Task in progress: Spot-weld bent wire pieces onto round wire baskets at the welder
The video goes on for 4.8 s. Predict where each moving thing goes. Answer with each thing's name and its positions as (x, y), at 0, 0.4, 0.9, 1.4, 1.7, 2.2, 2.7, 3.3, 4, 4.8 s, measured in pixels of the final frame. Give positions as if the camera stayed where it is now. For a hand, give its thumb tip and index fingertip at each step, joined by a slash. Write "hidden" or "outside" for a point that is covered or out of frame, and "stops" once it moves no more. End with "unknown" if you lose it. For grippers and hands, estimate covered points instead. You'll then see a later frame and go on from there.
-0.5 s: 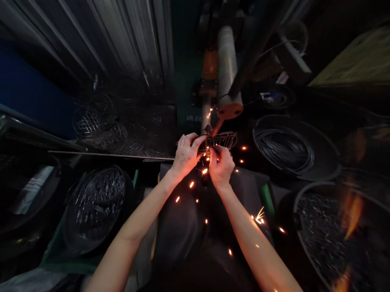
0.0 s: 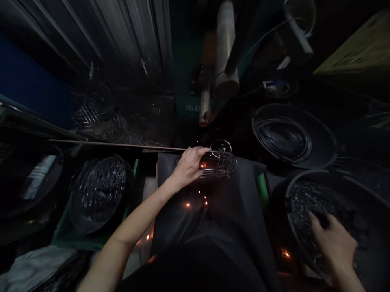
round wire basket: (207, 165) (210, 173) (209, 177) (207, 187) (211, 184) (213, 180) (215, 179) (214, 177) (215, 177) (213, 174)
bent wire piece: hidden hidden hidden hidden (250, 210) (229, 179) (225, 180) (226, 177) stops
left hand: (200, 166)/(209, 150) (202, 184)/(213, 180) (197, 195)/(202, 192) (220, 215)/(226, 213) (215, 207)/(222, 204) (201, 189)/(200, 171) (199, 188)/(198, 171) (200, 187)/(198, 171) (198, 184)/(197, 169) (208, 183)/(213, 166)
right hand: (305, 204)/(316, 217) (285, 217)/(292, 222) (305, 224)/(320, 229) (309, 219)/(319, 217) (250, 211)/(252, 208) (230, 182)/(229, 182) (229, 185)/(227, 185) (228, 181)/(226, 184) (206, 186)/(203, 188) (225, 176)/(226, 178)

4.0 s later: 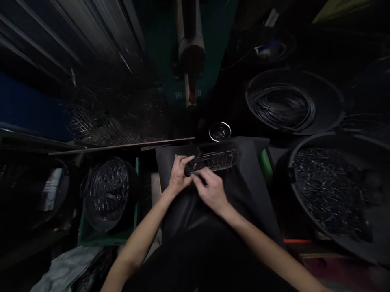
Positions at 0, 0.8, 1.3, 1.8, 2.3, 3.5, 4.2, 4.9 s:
round wire basket: (210, 161) (208, 159) (204, 139) (197, 124) (197, 117) (193, 115) (204, 148) (202, 146)
bent wire piece: (220, 158) (219, 157) (206, 139) (198, 125) (197, 119) hidden hidden hidden
left hand: (195, 172)/(191, 157) (204, 169)/(206, 151) (197, 151)/(194, 134) (191, 136)/(185, 120) (189, 129)/(183, 114) (187, 131)/(173, 109) (189, 158)/(191, 137) (192, 154)/(196, 135)
right hand: (200, 172)/(198, 174) (218, 158)/(221, 160) (208, 143)/(209, 142) (199, 128)/(200, 128) (198, 124)/(199, 123) (212, 125)/(213, 121) (300, 179)/(312, 186) (219, 151)/(222, 150)

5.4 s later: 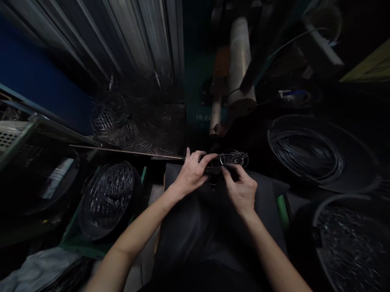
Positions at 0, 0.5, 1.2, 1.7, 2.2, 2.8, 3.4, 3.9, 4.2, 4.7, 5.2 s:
round wire basket: (218, 162) (219, 151) (216, 142) (219, 144) (223, 183) (222, 191) (219, 195) (216, 197) (218, 194) (223, 195) (222, 195)
bent wire piece: (222, 164) (220, 153) (219, 144) hidden hidden hidden hidden hidden hidden hidden hidden
bent wire piece: hidden hidden hidden hidden hidden (241, 212) (249, 237) (244, 221) (246, 204) (236, 201) (244, 203)
left hand: (203, 171)/(215, 154) (207, 159)/(214, 143) (205, 152)/(213, 136) (206, 155)/(210, 138) (211, 189)/(218, 167) (214, 208)/(218, 197) (214, 231)/(228, 241) (216, 217)/(221, 210) (217, 210)/(219, 194) (215, 206)/(215, 189) (215, 204)/(225, 189)
right hand: (224, 168)/(223, 167) (222, 157)/(222, 156) (221, 151)/(221, 149) (258, 174)/(261, 165) unknown

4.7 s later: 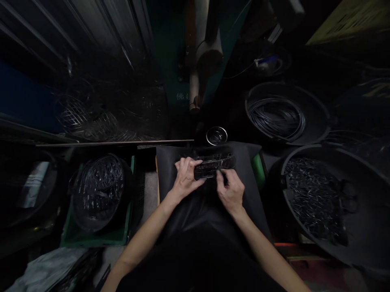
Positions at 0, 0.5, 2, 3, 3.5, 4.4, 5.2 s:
round wire basket: (207, 165) (206, 165) (197, 124) (197, 119) (198, 118) (196, 114) (205, 150)
bent wire piece: (219, 167) (225, 167) (199, 126) (199, 120) (199, 117) hidden hidden
left hand: (202, 176)/(200, 161) (202, 174)/(208, 159) (188, 139)/(186, 123) (188, 133)/(184, 116) (188, 130)/(184, 114) (187, 126)/(182, 110) (199, 163)/(195, 136)
right hand: (222, 173)/(220, 173) (224, 171)/(223, 171) (201, 130)/(201, 131) (201, 124)/(200, 123) (200, 123)/(200, 122) (215, 127)/(215, 119) (301, 189)/(306, 200)

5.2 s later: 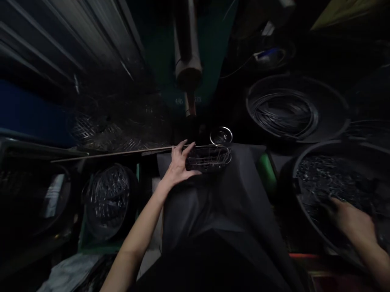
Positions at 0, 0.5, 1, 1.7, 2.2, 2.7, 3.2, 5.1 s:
round wire basket: (205, 157) (206, 163) (199, 160) (194, 142) (194, 132) (192, 126) (189, 125) (202, 145)
bent wire piece: hidden hidden hidden (198, 142) (197, 132) (195, 126) (196, 125) hidden
left hand: (200, 171)/(194, 144) (196, 165)/(205, 150) (190, 165)/(198, 150) (185, 152)/(190, 136) (185, 143)/(188, 127) (182, 137)/(186, 122) (181, 134)/(186, 119) (196, 156)/(189, 138)

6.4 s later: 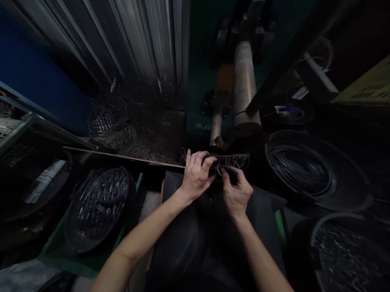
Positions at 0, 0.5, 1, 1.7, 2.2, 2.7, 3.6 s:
round wire basket: (217, 161) (217, 156) (216, 153) (220, 184) (221, 198) (222, 197) (219, 197)
bent wire piece: (221, 165) (221, 158) (223, 157) hidden hidden hidden hidden
left hand: (212, 171)/(215, 159) (212, 165)/(213, 154) (212, 163)/(212, 154) (219, 193)/(215, 182) (221, 210)/(220, 200) (220, 210)/(221, 198) (200, 208)/(202, 187)
right hand: (223, 171)/(223, 168) (222, 166)/(223, 164) (223, 164)/(223, 162) (371, 276)/(372, 272) (237, 218)/(234, 212) (233, 209)/(231, 208) unknown

